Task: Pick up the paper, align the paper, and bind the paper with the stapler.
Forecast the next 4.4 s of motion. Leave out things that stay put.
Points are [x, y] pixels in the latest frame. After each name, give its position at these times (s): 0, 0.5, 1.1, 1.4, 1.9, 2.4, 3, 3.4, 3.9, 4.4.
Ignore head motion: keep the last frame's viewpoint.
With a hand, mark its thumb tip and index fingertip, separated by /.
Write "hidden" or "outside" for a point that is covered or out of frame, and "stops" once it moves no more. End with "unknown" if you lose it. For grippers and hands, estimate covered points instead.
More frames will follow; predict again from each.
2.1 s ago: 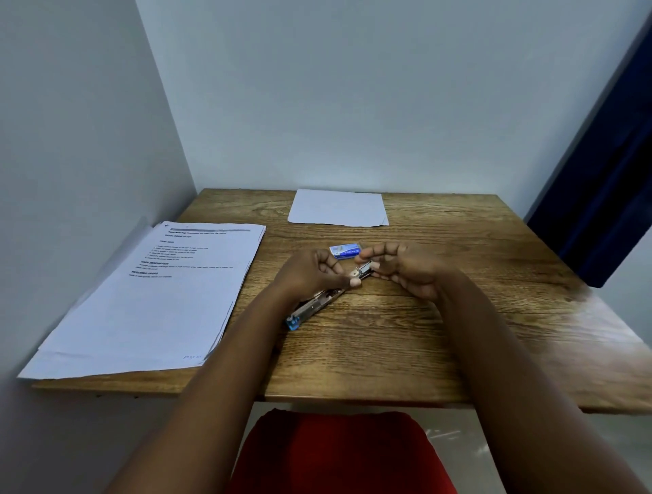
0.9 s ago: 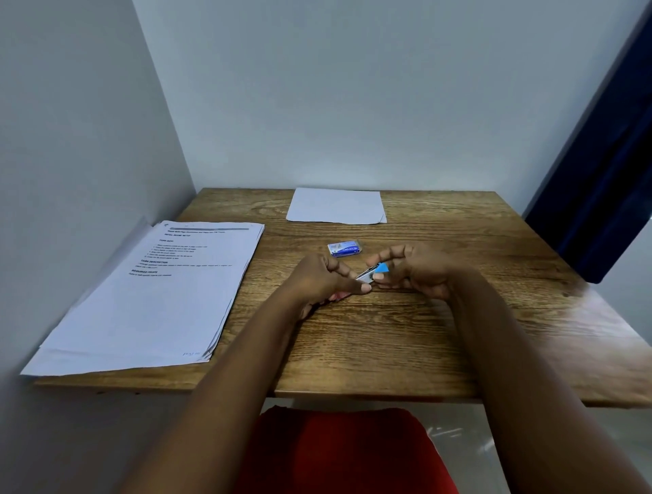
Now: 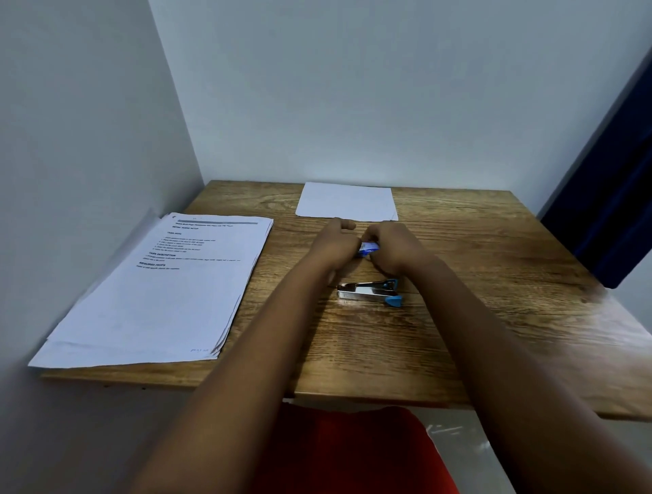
small blue staple box: [368, 249] [434, 292] [439, 297] stops
white printed paper sheet: [171, 286] [171, 286] [171, 286] [172, 288] [171, 274] [236, 227] [349, 225] [354, 262] [350, 261] [351, 258]
left hand: [356, 243]/[356, 227] [415, 267]/[427, 254] [209, 255]/[181, 238] [208, 274]/[163, 251] [211, 273]/[165, 237] [204, 199]/[155, 189] [291, 228]/[292, 225] [287, 237]/[283, 234] [286, 213]/[294, 240] [305, 252]/[300, 232]
right hand: [371, 253]/[364, 240] [433, 304]/[440, 279] [254, 251]/[271, 227] [218, 258]/[237, 216] [216, 269]/[216, 217] [291, 213]/[319, 167] [386, 230]/[383, 217] [399, 245]/[388, 241] [381, 251]/[384, 238] [386, 253]/[384, 234]

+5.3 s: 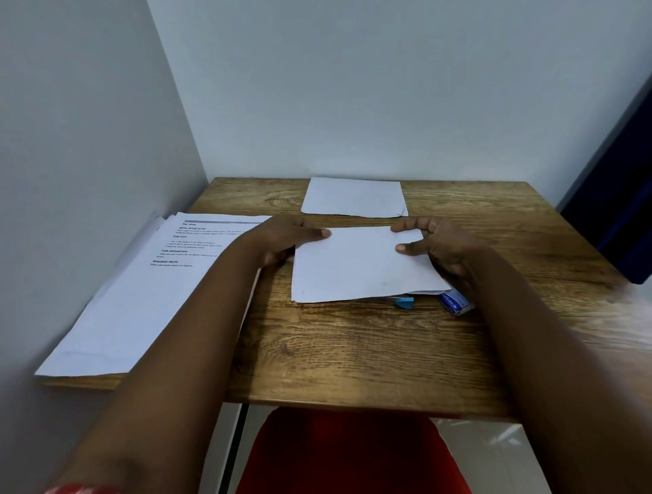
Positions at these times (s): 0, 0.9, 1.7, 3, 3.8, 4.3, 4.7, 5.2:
white printed paper sheet: [364, 264] [354, 251] [365, 247] [374, 246] [354, 226] [380, 201] [381, 191] [348, 201]
left hand: [329, 234]/[318, 243] [373, 200]/[369, 202] [366, 198]/[344, 201] [345, 181]/[346, 184] [306, 163]/[308, 169] [332, 169]/[330, 167] [330, 219]/[326, 215] [320, 225]/[318, 222]
right hand: [398, 252]/[391, 232] [381, 215]/[391, 198] [399, 190]/[400, 194] [360, 182]/[360, 182] [415, 190]/[418, 195] [443, 175]/[429, 215] [440, 187]/[434, 190] [384, 206]/[371, 247]

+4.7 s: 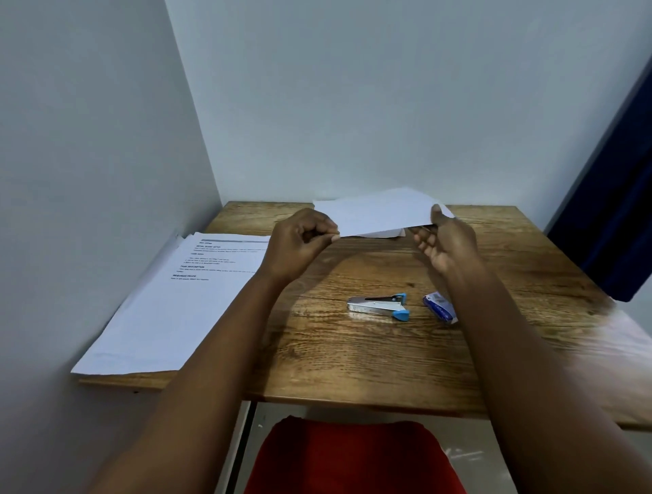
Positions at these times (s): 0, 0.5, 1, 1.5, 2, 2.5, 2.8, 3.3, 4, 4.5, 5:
metal stapler with blue tip: [379, 307] [379, 307] [379, 307] [379, 307] [363, 276] [356, 270] [355, 269] [354, 270] [418, 243] [429, 250] [428, 254]
white printed paper sheet: [379, 213] [350, 222] [366, 206] [343, 206] [348, 193] [354, 180] [371, 179] [370, 177] [368, 191] [394, 233] [388, 240]
left hand: [334, 237]/[330, 234] [325, 242]/[323, 240] [340, 248]/[316, 222] [320, 250]/[317, 248] [326, 243]/[325, 234] [329, 234]/[329, 224] [336, 230]/[331, 214] [336, 231]/[332, 215] [334, 240]/[330, 222] [345, 261]/[344, 246] [344, 249]/[343, 259]
right hand: [431, 210]/[427, 212] [381, 226]/[371, 263] [385, 234]/[389, 229] [397, 314]/[391, 288] [375, 281]/[366, 261] [349, 263]/[345, 254] [347, 261]/[345, 254] [343, 259]/[344, 254] [402, 212]/[410, 220] [416, 239]/[423, 236] [414, 235]/[421, 235]

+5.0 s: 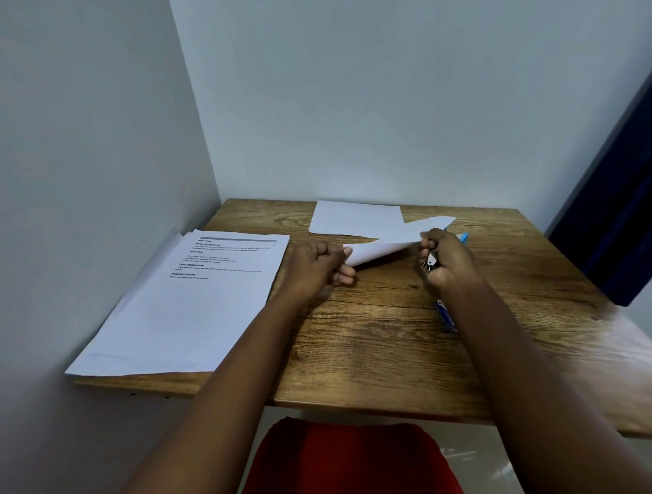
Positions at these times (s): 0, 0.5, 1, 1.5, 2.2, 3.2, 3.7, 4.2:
metal stapler with blue tip: [434, 257] [428, 256] [375, 279] [370, 280] [385, 264] [409, 257] [368, 277] [365, 276]
white printed paper sheet: [392, 241] [375, 240] [337, 223] [335, 220] [337, 231] [373, 231] [362, 218] [357, 212]
left hand: [348, 250]/[347, 260] [342, 252]/[348, 247] [332, 245]/[328, 213] [327, 244]/[327, 211] [328, 246]/[327, 214] [329, 236]/[333, 252] [330, 252]/[328, 233] [330, 248]/[330, 227]
right hand: [418, 237]/[426, 237] [411, 237]/[429, 238] [359, 244]/[350, 273] [358, 248]/[346, 266] [377, 223]/[367, 242] [394, 220]/[400, 231] [355, 258]/[350, 257] [357, 257]/[348, 261]

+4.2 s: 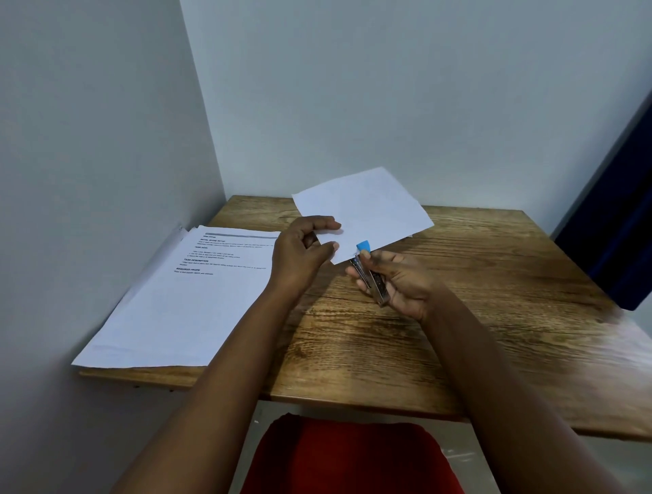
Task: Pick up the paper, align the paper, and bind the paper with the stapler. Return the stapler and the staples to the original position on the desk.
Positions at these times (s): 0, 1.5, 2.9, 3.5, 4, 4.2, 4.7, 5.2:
metal stapler with blue tip: [370, 274] [379, 271] [390, 293] stops
white printed paper sheet: [363, 210] [339, 224] [356, 210] [357, 228] [363, 208] [365, 209] [363, 217] [365, 217]
left hand: [335, 245]/[336, 225] [339, 244]/[337, 227] [319, 208]/[319, 237] [322, 203]/[315, 188] [313, 227]/[303, 209] [316, 224]/[319, 215] [324, 229]/[320, 219] [378, 240]/[374, 234]
right hand: [362, 255]/[353, 259] [376, 241]/[369, 246] [327, 278]/[351, 216] [390, 243]/[386, 211] [399, 214]/[402, 214] [403, 219]/[409, 210] [406, 226]/[404, 215] [408, 256]/[416, 244]

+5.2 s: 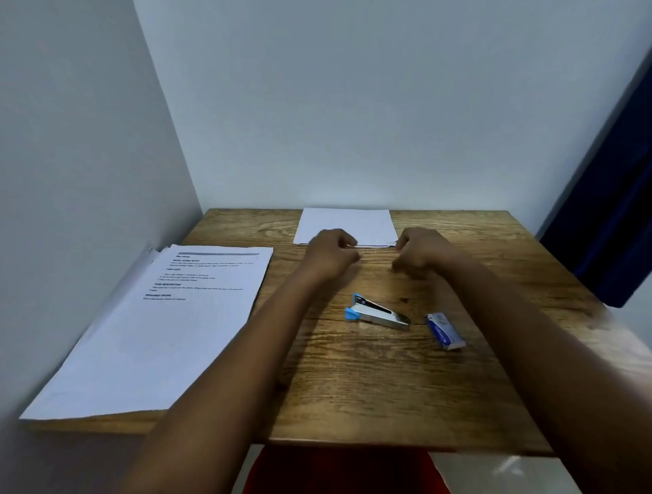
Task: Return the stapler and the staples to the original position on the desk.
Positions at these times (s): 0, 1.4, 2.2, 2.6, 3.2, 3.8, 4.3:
metal stapler with blue tip: [377, 313] [377, 313] [377, 313] [386, 324] [426, 276] [453, 232] [452, 232]
small blue staple box: [444, 331] [467, 235] stops
left hand: [359, 253]/[355, 246] [467, 243]/[461, 229] [427, 261]/[429, 257] [386, 336]/[391, 299] [415, 274]/[413, 263] [441, 257]/[452, 244] [433, 255]/[439, 235]
right hand: [392, 267]/[400, 253] [462, 237]/[467, 238] [430, 250]/[435, 245] [385, 315]/[392, 303] [428, 283]/[439, 278] [457, 245]/[454, 249] [462, 247]/[459, 241]

